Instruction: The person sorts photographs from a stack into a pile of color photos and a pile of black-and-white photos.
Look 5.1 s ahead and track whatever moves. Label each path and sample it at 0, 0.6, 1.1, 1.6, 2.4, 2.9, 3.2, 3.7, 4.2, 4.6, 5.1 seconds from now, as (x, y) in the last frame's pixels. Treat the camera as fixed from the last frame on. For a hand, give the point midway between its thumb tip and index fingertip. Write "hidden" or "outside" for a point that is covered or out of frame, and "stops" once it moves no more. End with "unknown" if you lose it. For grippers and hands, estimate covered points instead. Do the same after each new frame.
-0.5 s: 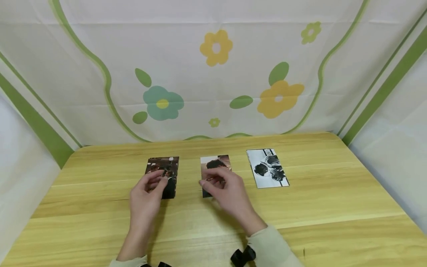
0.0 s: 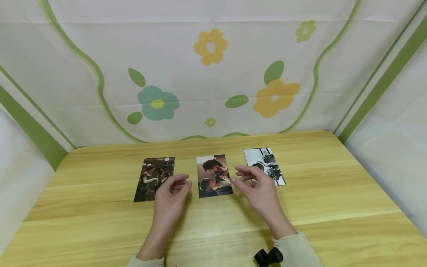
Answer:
reddish color photo of a couple in close-up: (214, 176) (214, 176) (215, 176) (216, 175) (215, 175) (213, 176) (214, 176) (216, 176) (215, 175) (217, 174) (214, 164)
left hand: (188, 181) (200, 188) (202, 189) (204, 188) (204, 187) (202, 186) (201, 185) (203, 186) (201, 184) (200, 183) (195, 172)
right hand: (233, 175) (229, 182) (226, 183) (226, 182) (225, 183) (225, 184) (223, 184) (224, 183) (223, 184) (227, 179) (230, 169)

